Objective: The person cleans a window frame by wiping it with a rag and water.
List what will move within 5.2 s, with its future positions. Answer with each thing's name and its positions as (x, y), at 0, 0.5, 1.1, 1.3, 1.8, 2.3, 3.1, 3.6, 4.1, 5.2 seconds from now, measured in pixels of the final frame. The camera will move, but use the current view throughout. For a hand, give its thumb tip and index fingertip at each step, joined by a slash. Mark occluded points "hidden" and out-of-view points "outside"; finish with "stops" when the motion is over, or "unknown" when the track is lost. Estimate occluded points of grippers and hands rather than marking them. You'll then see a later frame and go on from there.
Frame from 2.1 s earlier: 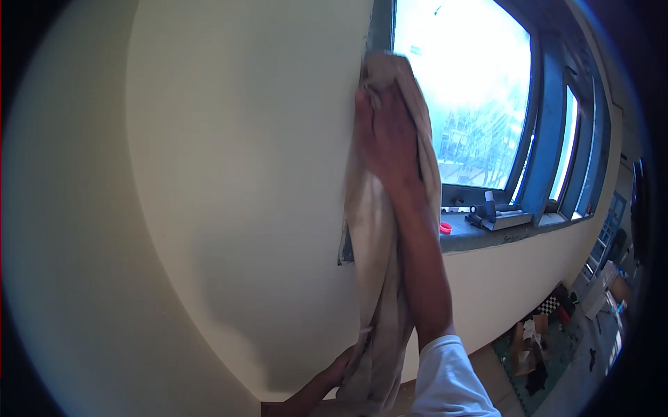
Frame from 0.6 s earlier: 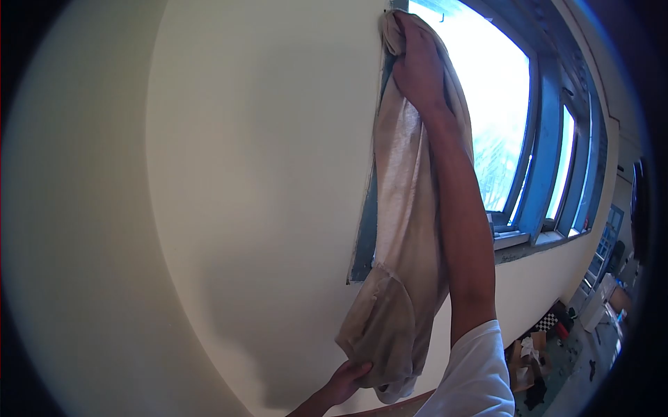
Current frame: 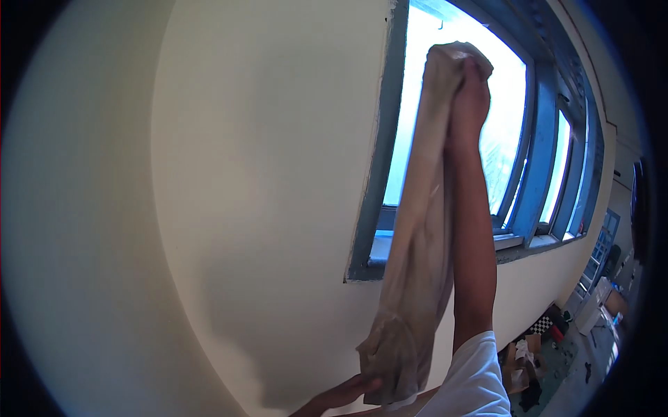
beige cloth rag: (423, 224) (433, 268) (415, 344) (408, 332) (394, 331) (376, 305) (349, 335) (351, 344) (359, 343) (378, 336)
left hand: (377, 382)/(381, 378) (362, 287)/(375, 246) (465, 220)/(453, 213) (451, 196)/(449, 188) (330, 232)/(333, 224) (316, 256)/(322, 256) (312, 256)/(317, 256) (312, 257)/(316, 256) (310, 258)/(315, 253) (307, 259)/(312, 253)
right hand: (466, 66)/(454, 61) (516, 160)/(483, 137) (485, 215)/(466, 178) (462, 214)/(433, 201) (432, 164)/(434, 150) (379, 174)/(380, 160) (365, 252)/(370, 250) (360, 258)/(364, 259) (383, 270)/(385, 270) (395, 269)/(397, 263)

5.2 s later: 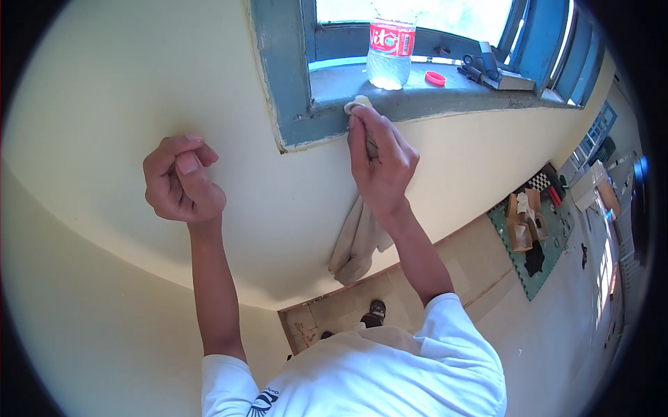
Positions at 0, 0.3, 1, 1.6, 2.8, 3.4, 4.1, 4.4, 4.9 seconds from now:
beige cloth rag: (359, 235) (363, 230) (353, 232) (355, 230) (359, 218) (346, 219) (341, 229) (335, 233) (306, 234)
right hand: (365, 114)/(368, 104) (371, 110)/(374, 101) (362, 120)/(370, 113) (362, 124)/(368, 114) (368, 113)/(369, 100) (364, 123)/(368, 112) (338, 144)/(336, 133) (328, 148)/(325, 134) (289, 124)/(289, 112)

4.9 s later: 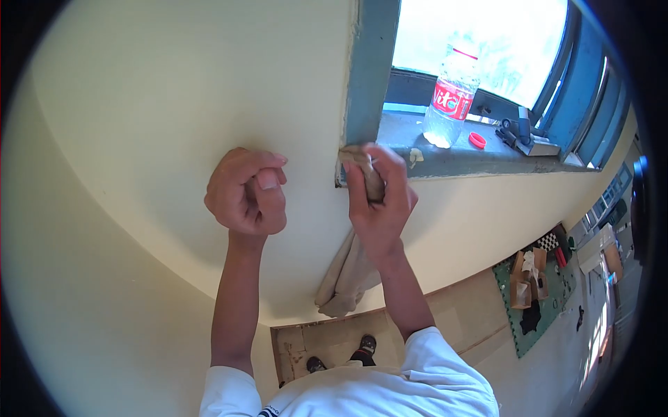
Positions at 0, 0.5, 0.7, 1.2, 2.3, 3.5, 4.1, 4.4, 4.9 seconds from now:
beige cloth rag: (351, 266) (339, 276) (334, 272) (332, 272) (351, 230) (348, 258) (454, 237) (451, 203) hidden
left hand: (261, 167)/(271, 154) (263, 166)/(274, 157) (262, 166)/(274, 159) (260, 166)/(274, 159) (263, 166)/(273, 164) (266, 161)/(274, 164) (397, 318)/(399, 322) (413, 323)/(415, 323) (417, 275)/(441, 250)
right hand: (353, 162)/(359, 153) (350, 160)/(359, 153) (349, 145)/(360, 142) (349, 147)/(361, 139) (374, 17)/(386, 21) (372, 29)/(383, 36) (467, 220)/(470, 214) (440, 184)/(448, 170) (442, 253)/(450, 248)

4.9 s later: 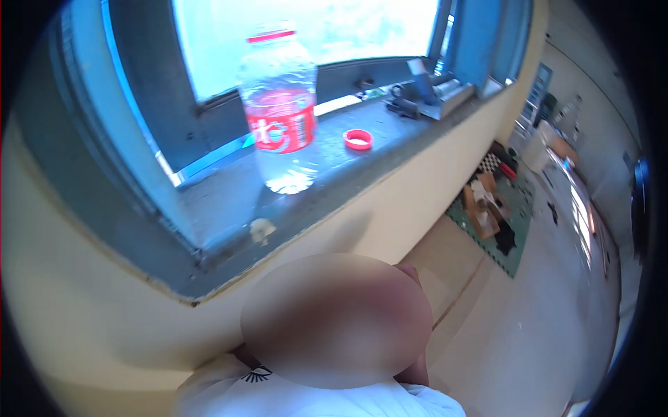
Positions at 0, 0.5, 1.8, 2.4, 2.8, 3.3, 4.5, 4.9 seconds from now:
red bottle cap: (358, 140) (358, 140) (290, 245) (295, 236) (288, 242) (297, 221) (283, 205) hidden
left hand: (347, 327)/(370, 274) (324, 313)/(338, 309) (341, 304)/(354, 296) (341, 303)/(352, 295) (343, 303)/(352, 297) (339, 304)/(346, 300) (342, 305)/(352, 298) (344, 306)/(357, 296)
right hand: (364, 295)/(372, 286) (374, 139)/(381, 129) (276, 254)/(275, 234) (281, 240)/(283, 221) (276, 249)/(276, 230) (297, 221)/(297, 204) (277, 230)/(266, 205) (252, 246)/(257, 207)

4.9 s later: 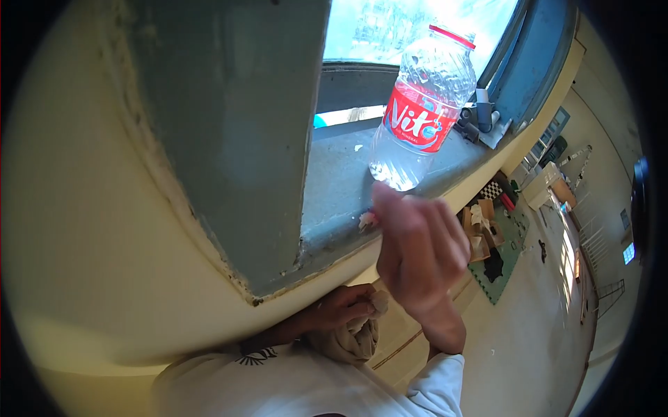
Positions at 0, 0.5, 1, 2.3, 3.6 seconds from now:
beige cloth rag: (351, 338) (351, 336) (351, 339) (349, 342) (338, 344)
right hand: (361, 242)/(380, 200) (366, 236)/(369, 200) (368, 237)/(372, 195) (372, 238)/(386, 259) (370, 236)/(379, 272)

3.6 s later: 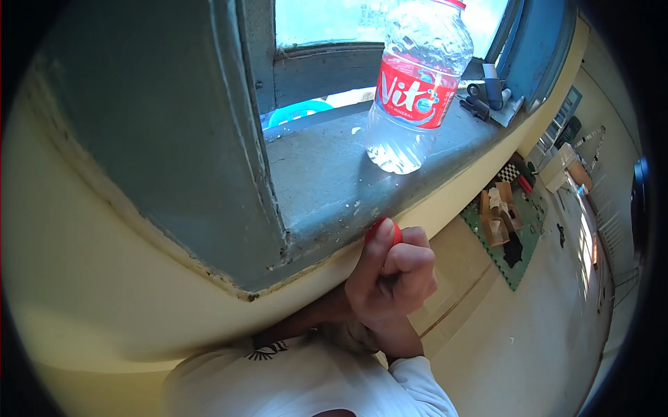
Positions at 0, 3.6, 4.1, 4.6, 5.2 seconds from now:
beige cloth rag: (350, 337) (360, 336) (360, 331) (372, 323) (374, 316)
red bottle cap: (383, 234) (371, 232) (403, 202) (480, 153) (454, 126)
left hand: (390, 306)/(396, 298) (382, 305)/(387, 301) (383, 306)/(388, 302) (385, 297)/(388, 293) (384, 288)/(390, 284)
right hand: (371, 226)/(380, 265) (376, 249)/(372, 230) (396, 242)/(395, 207) (484, 167)/(493, 150) (418, 265)/(419, 259)

